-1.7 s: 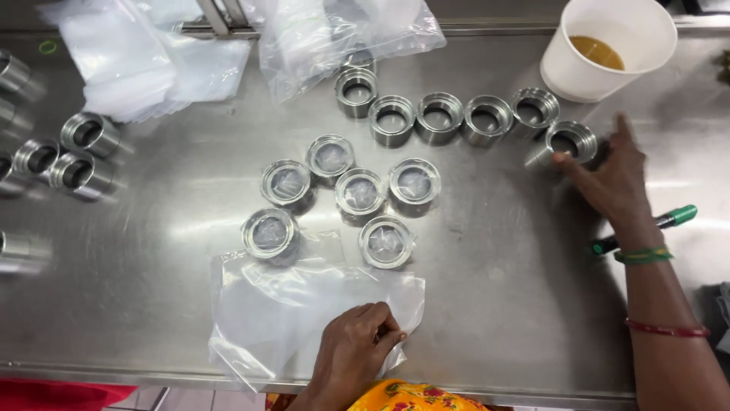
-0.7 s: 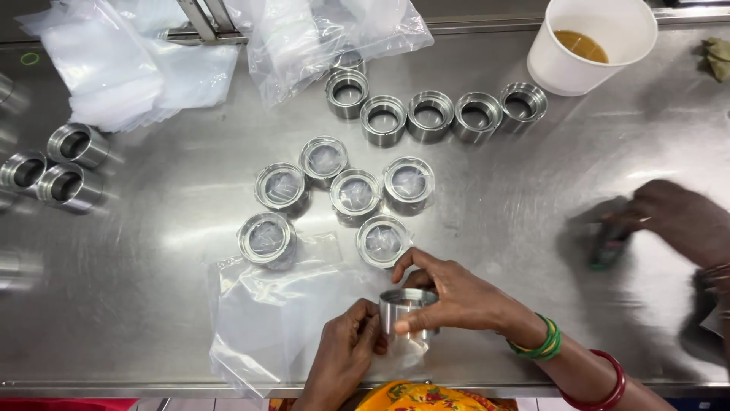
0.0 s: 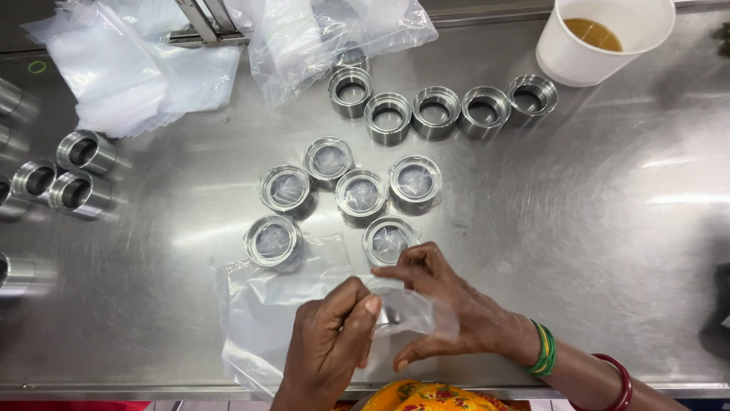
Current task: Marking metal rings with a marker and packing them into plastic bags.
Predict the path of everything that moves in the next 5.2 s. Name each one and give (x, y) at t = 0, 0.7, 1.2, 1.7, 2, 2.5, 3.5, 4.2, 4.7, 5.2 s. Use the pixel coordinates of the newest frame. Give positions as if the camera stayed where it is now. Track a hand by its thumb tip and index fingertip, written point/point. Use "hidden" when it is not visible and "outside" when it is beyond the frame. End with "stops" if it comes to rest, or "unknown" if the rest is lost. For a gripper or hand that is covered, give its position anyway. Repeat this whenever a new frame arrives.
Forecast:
steel ring: (394, 311) (405, 278) (421, 282) (471, 253) (409, 218) (403, 203) stops
steel ring: (484, 112) (484, 112) (484, 112) (484, 112) (484, 112) (470, 104) (423, 301) (417, 291) (408, 271) (431, 255)
clear plastic bag: (405, 313) (421, 293) (419, 283) (471, 253) (409, 218) (403, 203) stops
clear plastic bag: hidden hidden hidden (379, 318) (379, 318) (371, 314) (398, 322) (422, 289) (409, 274) (429, 258)
left hand: (370, 296)/(369, 325) (401, 292)/(389, 264) (423, 300)/(412, 296) (439, 362)/(434, 309) (429, 324)/(418, 317) (416, 332)/(402, 335) (389, 296)/(384, 306) (418, 320)/(406, 264) (404, 289)/(394, 261) (440, 308)/(408, 263)
right hand: (402, 368)/(379, 270) (423, 302)/(415, 298) (407, 327)/(424, 262) (450, 231)/(467, 226) (390, 194)/(402, 191) (439, 98)/(459, 80) (416, 282)/(416, 258) (423, 298)/(416, 274) (441, 293)/(422, 290) (419, 274)/(430, 228)

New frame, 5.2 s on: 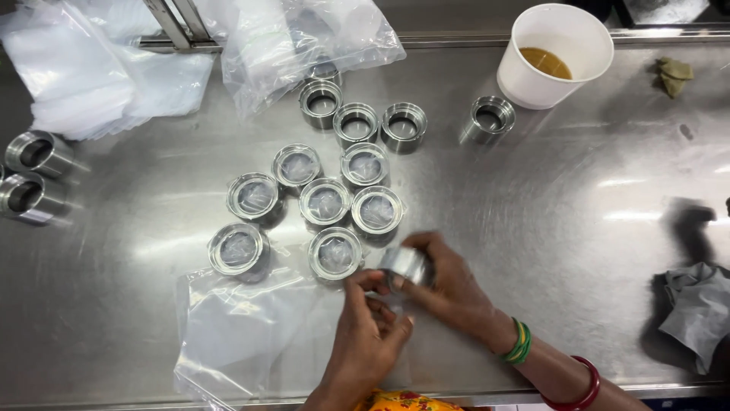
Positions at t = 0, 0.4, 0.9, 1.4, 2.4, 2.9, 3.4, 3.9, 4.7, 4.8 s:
steel ring: (407, 267) (411, 270) (434, 264) (431, 233) stops
steel ring: (403, 127) (403, 127) (403, 127) (403, 127) (481, 262) (401, 324) (379, 318) (388, 314) (376, 279) (387, 288)
clear plastic bag: (405, 271) (413, 270) (435, 263) (431, 233) stops
clear plastic bag: hidden hidden (349, 326) (352, 323) (347, 320) (344, 337) (345, 340) (399, 310) (378, 283) (387, 288)
left hand: (415, 320)/(385, 275) (407, 372)/(403, 328) (399, 360)/(389, 341) (394, 335)/(391, 332) (392, 329)/(386, 330) (372, 327)/(374, 338) (359, 324)/(353, 332) (410, 330)/(398, 303) (392, 308)/(362, 252) (411, 318)/(376, 260)
right hand: (395, 287)/(406, 240) (396, 254)/(405, 241) (416, 239)/(412, 244) (434, 149)/(440, 136) (467, 268)/(486, 217) (394, 357)/(393, 289) (374, 302)/(392, 294) (392, 328)/(386, 290) (398, 328)/(384, 277) (389, 335)/(387, 267)

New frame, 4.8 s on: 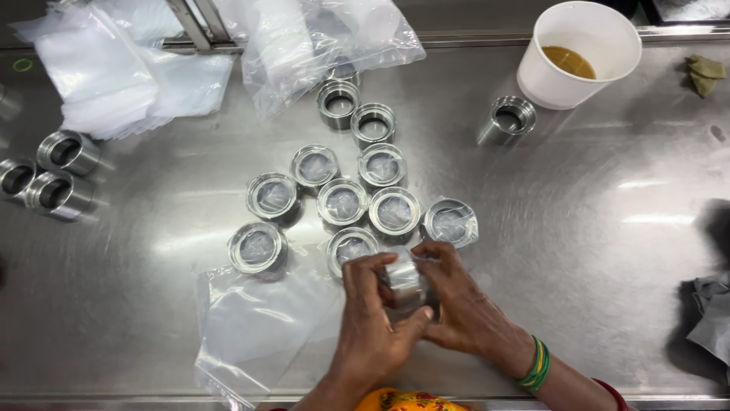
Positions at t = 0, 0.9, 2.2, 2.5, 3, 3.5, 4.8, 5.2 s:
steel ring: (404, 281) (489, 187) (441, 182) stops
steel ring: (511, 119) (511, 119) (498, 270) (407, 341) (366, 332) (398, 310) (510, 200) (499, 178)
clear plastic bag: (404, 281) (487, 187) (441, 182) stops
clear plastic bag: (265, 331) (260, 332) (342, 335) (341, 342) (372, 330) (418, 332) (509, 201) (499, 178)
left hand: (428, 311)/(393, 253) (321, 298)/(313, 290) (394, 341)/(385, 339) (378, 334)/(377, 339) (418, 338)/(415, 349) (386, 329)/(380, 296) (358, 330)/(335, 302) (335, 318)/(327, 308)
right hand: (404, 328)/(404, 260) (497, 156)/(504, 155) (473, 280)/(495, 232) (396, 370)/(400, 300) (385, 353)/(378, 305) (426, 328)/(419, 345) (509, 174)/(523, 166) (402, 133)/(416, 114)

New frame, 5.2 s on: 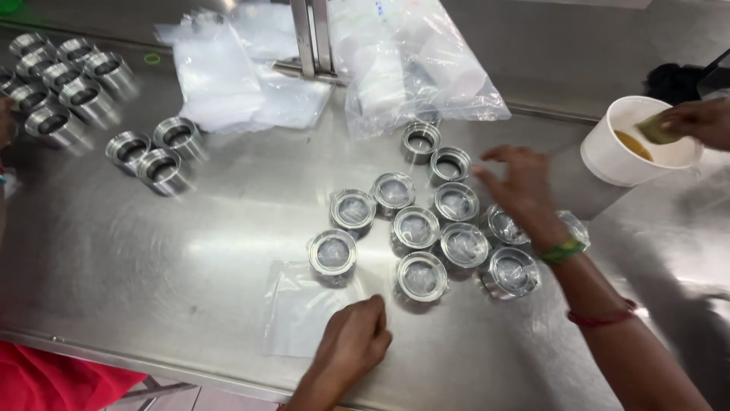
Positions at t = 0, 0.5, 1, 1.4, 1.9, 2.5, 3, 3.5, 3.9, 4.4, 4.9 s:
steel ring: (463, 247) (463, 247) (463, 247) (463, 247) (463, 247) (463, 247) (463, 247) (463, 247) (463, 247) (463, 247) (370, 241)
steel ring: (510, 273) (510, 273) (510, 273) (510, 273) (510, 273) (510, 273) (510, 273) (510, 273) (510, 273) (510, 273) (411, 255)
steel ring: (508, 225) (508, 225) (508, 225) (508, 225) (508, 225) (508, 225) (508, 225) (508, 225) (508, 225) (493, 219) (362, 152)
steel ring: (569, 233) (569, 233) (569, 233) (569, 233) (569, 233) (569, 233) (569, 233) (569, 233) (569, 233) (555, 233) (402, 209)
steel ring: (449, 168) (462, 159) (363, 328) (363, 306) (400, 320) (393, 310) (453, 331) (462, 311) (462, 309) (462, 309) (378, 290)
steel ring wrapped in plastic: (333, 255) (333, 255) (333, 255) (333, 255) (333, 255) (333, 255) (333, 255) (333, 255) (333, 255) (333, 255) (282, 254)
steel ring wrapped in plastic: (352, 212) (352, 212) (352, 212) (352, 212) (352, 212) (352, 212) (352, 212) (352, 212) (352, 212) (352, 212) (280, 209)
steel ring wrapped in plastic: (394, 193) (394, 193) (394, 193) (394, 193) (394, 193) (394, 193) (394, 193) (394, 193) (394, 193) (394, 193) (318, 175)
steel ring wrapped in plastic: (415, 231) (415, 231) (415, 231) (415, 231) (415, 231) (415, 231) (415, 231) (415, 231) (415, 231) (415, 231) (323, 217)
steel ring wrapped in plastic: (455, 204) (455, 204) (455, 204) (455, 204) (455, 204) (455, 204) (455, 204) (455, 204) (455, 204) (455, 204) (352, 184)
steel ring wrapped in plastic: (421, 279) (421, 279) (421, 279) (421, 279) (421, 279) (421, 279) (421, 279) (421, 279) (421, 279) (421, 279) (332, 275)
clear plastic bag: (463, 247) (463, 247) (463, 247) (463, 247) (463, 247) (463, 247) (463, 247) (463, 247) (463, 247) (463, 247) (370, 241)
clear plastic bag: (510, 273) (510, 273) (510, 273) (510, 273) (510, 273) (510, 273) (510, 273) (510, 273) (510, 273) (510, 273) (411, 255)
clear plastic bag: (508, 225) (508, 225) (508, 225) (508, 225) (508, 225) (508, 225) (508, 225) (508, 225) (508, 225) (493, 219) (362, 152)
clear plastic bag: (569, 233) (569, 233) (569, 233) (569, 233) (569, 233) (569, 233) (569, 233) (569, 233) (569, 233) (555, 233) (402, 209)
clear plastic bag: (323, 311) (311, 303) (313, 311) (328, 310) (404, 313) (399, 320) (454, 330) (462, 311) (462, 309) (462, 309) (378, 290)
left hand: (382, 329)/(375, 318) (375, 324)/(364, 324) (346, 313)/(350, 314) (350, 308)/(343, 317) (415, 316)/(410, 312) (389, 317)/(382, 295) (429, 303)/(421, 310) (441, 309)/(433, 292) (519, 268)/(513, 247) (562, 227)/(559, 210) (396, 201)/(394, 192)
right hand: (470, 174)/(484, 161) (465, 137)/(464, 131) (346, 343)/(358, 298) (361, 280)/(376, 279) (403, 335)/(406, 304) (429, 348)/(411, 328) (458, 318)/(457, 311) (457, 308)/(466, 279) (532, 317)/(575, 227) (505, 324)/(550, 235) (402, 316)/(396, 213)

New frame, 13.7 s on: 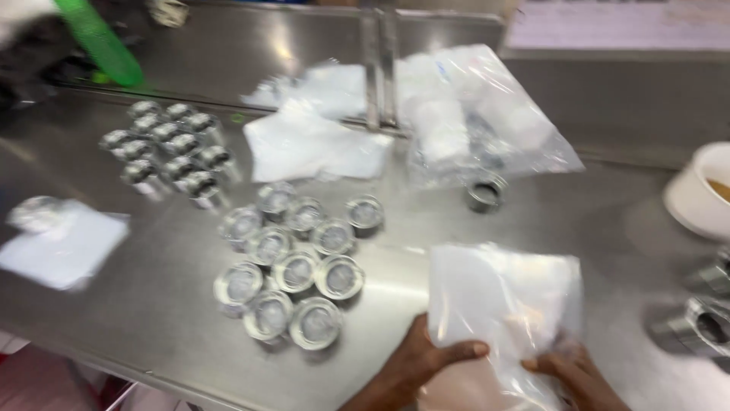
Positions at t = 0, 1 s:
left hand: (481, 346)/(480, 318) (485, 312)/(467, 283)

